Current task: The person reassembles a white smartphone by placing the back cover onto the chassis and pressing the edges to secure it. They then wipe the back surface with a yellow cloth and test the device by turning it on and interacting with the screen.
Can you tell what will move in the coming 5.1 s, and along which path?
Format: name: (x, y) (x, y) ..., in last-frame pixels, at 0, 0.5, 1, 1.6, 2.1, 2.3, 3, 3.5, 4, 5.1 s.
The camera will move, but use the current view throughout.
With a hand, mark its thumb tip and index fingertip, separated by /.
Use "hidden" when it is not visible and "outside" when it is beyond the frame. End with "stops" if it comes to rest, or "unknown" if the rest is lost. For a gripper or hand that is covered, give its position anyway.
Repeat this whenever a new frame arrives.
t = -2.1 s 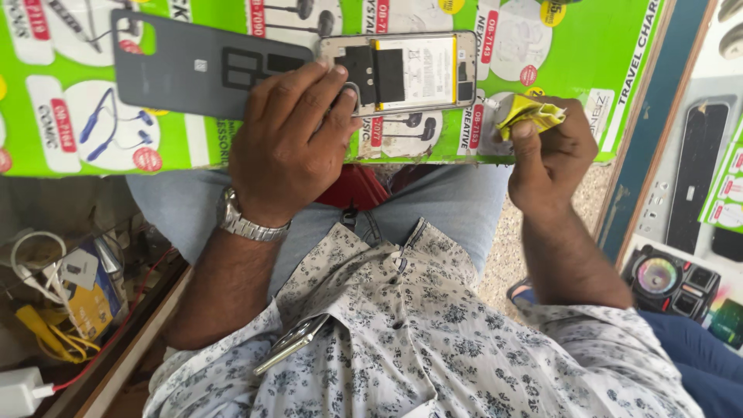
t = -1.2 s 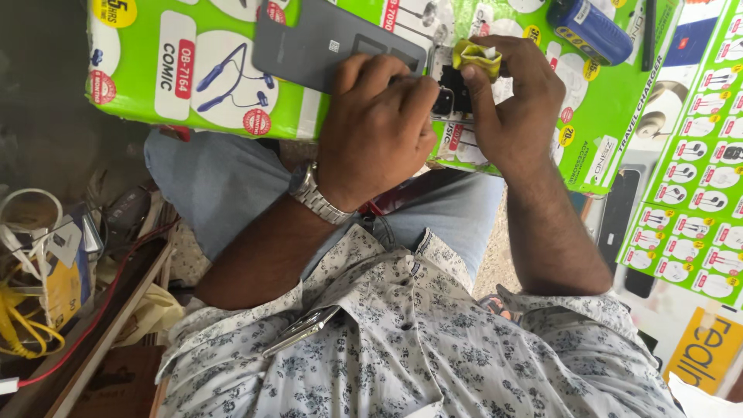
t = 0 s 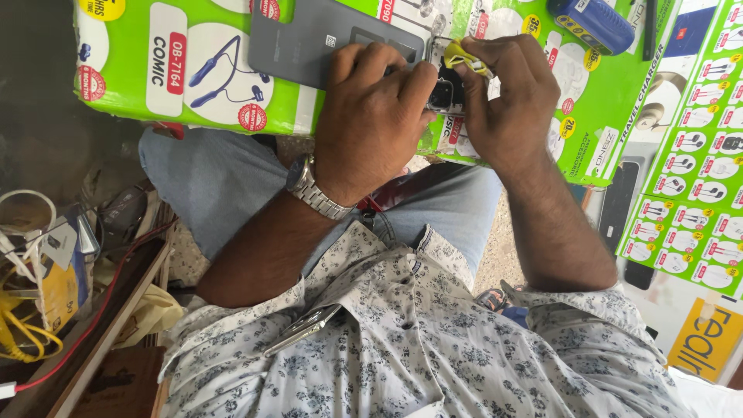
yellow glue tube: (466, 58) (464, 66) (460, 78) (459, 95) (453, 114) (453, 121) (468, 127) (479, 127) (493, 129) (530, 138)
left hand: (432, 114)/(429, 79) (432, 111)/(433, 67) (434, 112)/(432, 72) (436, 109)/(432, 73) (414, 100)/(427, 79) (410, 99)/(424, 81) (423, 109)/(433, 97) (418, 114)/(428, 97) (414, 120)/(426, 99) (411, 121)/(425, 100)
right hand: (464, 66)/(474, 52) (464, 76)/(472, 63) (465, 86)/(468, 72) (463, 100)/(465, 88) (463, 124)/(463, 109) (461, 130)/(462, 114) (465, 132)/(476, 122) (474, 131)/(487, 123) (486, 131)/(502, 128) (522, 138)/(540, 146)

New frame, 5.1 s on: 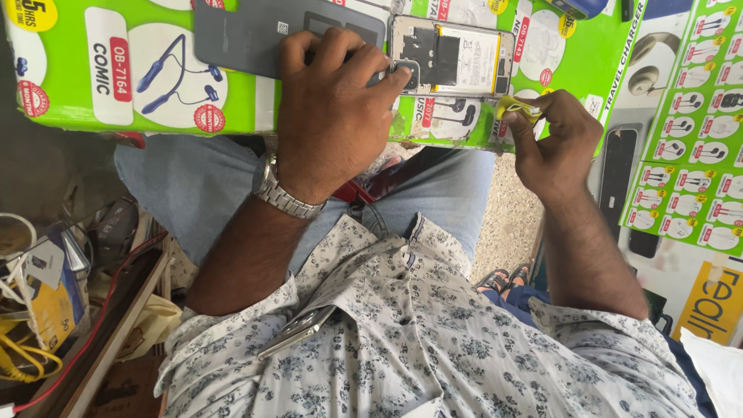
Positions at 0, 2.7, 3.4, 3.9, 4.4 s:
phone back cover, white outside and grey inside: (289, 35) outside (247, 55) outside hidden
left hand: (388, 102)/(400, 78) (323, 58)/(295, 10) (271, 127)/(275, 118) (461, 80)/(489, 82) (318, 39)/(316, 1)

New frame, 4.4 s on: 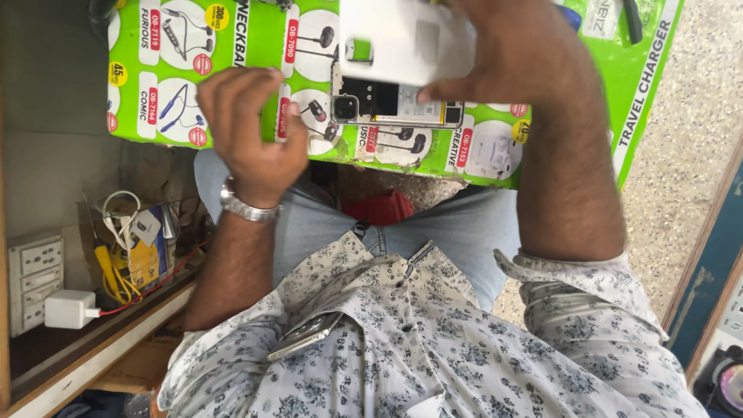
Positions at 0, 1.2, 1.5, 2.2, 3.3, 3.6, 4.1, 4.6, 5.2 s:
phone back cover, white outside and grey inside: hidden (476, 31) (478, 32) (396, 90) (390, 95) (390, 95) (391, 95) (384, 95) (379, 98)
left hand: (292, 101)/(281, 78) (303, 109)/(278, 64) (303, 110)/(281, 67) (303, 112)/(283, 69) (328, 134)/(326, 88) (330, 131)/(327, 88) stops

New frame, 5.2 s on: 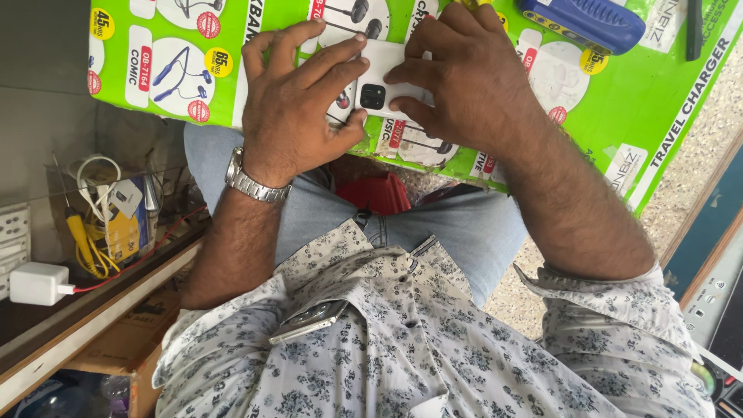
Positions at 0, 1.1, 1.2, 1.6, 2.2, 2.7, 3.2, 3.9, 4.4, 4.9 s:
phone back cover, white outside and grey inside: (409, 86) (428, 89) (428, 89) (432, 70) outside outside outside outside outside outside
smartphone chassis: (409, 88) (429, 91) (429, 91) (433, 70) outside outside outside outside outside outside
left hand: (354, 115)/(359, 70) (371, 116)/(369, 72) (373, 118)/(372, 70) (399, 87)/(382, 53) outside outside outside outside outside outside
right hand: (403, 107)/(402, 84) (453, 113)/(449, 61) (448, 108)/(450, 48) (463, 88)/(487, 57) outside outside outside outside outside outside

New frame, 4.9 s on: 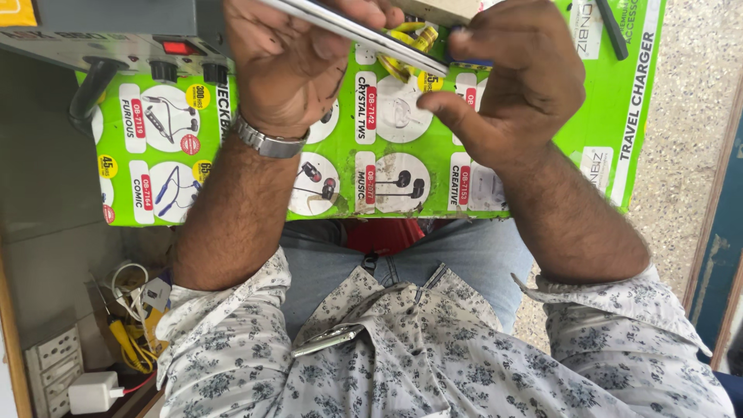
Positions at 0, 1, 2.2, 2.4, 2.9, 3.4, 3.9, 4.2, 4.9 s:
phone back cover, white outside and grey inside: (354, 31) (375, 35) (428, 29) (436, 31) (413, 60) (420, 59) (402, 64) (413, 69) (404, 70)
smartphone chassis: (354, 31) (375, 35) (428, 29) (436, 31) (413, 60) (420, 59) (402, 64) (413, 69) (404, 70)
left hand: (338, 45)/(353, 20) (384, 57)/(374, 13) (400, 26)/(397, 3) (394, 25)/(392, 13) (407, 54)/(396, 19) (428, 73)/(434, 16) (402, 41)/(396, 32) (415, 46)/(407, 32) (404, 35)/(403, 26)
right hand: (417, 101)/(458, 41) (443, 83)/(464, 43) (489, 13)/outside (491, 24)/outside (455, 61)/(463, 44) (474, 32)/(492, 24) (485, 27)/(468, 30) (492, 27)/(480, 35) (466, 54)/(478, 31)

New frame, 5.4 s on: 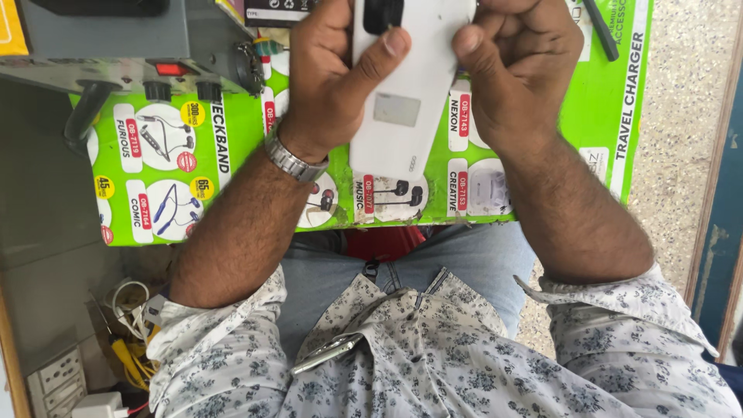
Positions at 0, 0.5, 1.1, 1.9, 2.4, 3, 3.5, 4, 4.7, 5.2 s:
phone back cover, white outside and grey inside: (406, 79) (404, 85) (409, 95) (410, 91) (403, 85) (402, 82) (401, 78) (409, 83) (393, 69) (414, 85)
smartphone chassis: (406, 79) (404, 85) (409, 95) (410, 91) (403, 85) (402, 82) (401, 78) (409, 83) (393, 69) (414, 85)
left hand: (399, 41)/(399, 27) (398, 45)/(401, 28) (408, 54)/(411, 35) (417, 60)/(411, 46) (407, 50)/(401, 38) (405, 47)/(400, 33) (403, 46)/(400, 32) (416, 51)/(415, 31) (379, 18)/(381, 22) (403, 41)/(408, 26)
right hand: (465, 35)/(473, 16) (461, 54)/(478, 15) (467, 42)/(485, 20) (453, 39)/(476, 27) (432, 70)/(465, 19) (447, 52)/(465, 17) (450, 45)/(467, 16) (499, 9)/(479, 8) (440, 68)/(453, 16) (476, 31)/(473, 51)

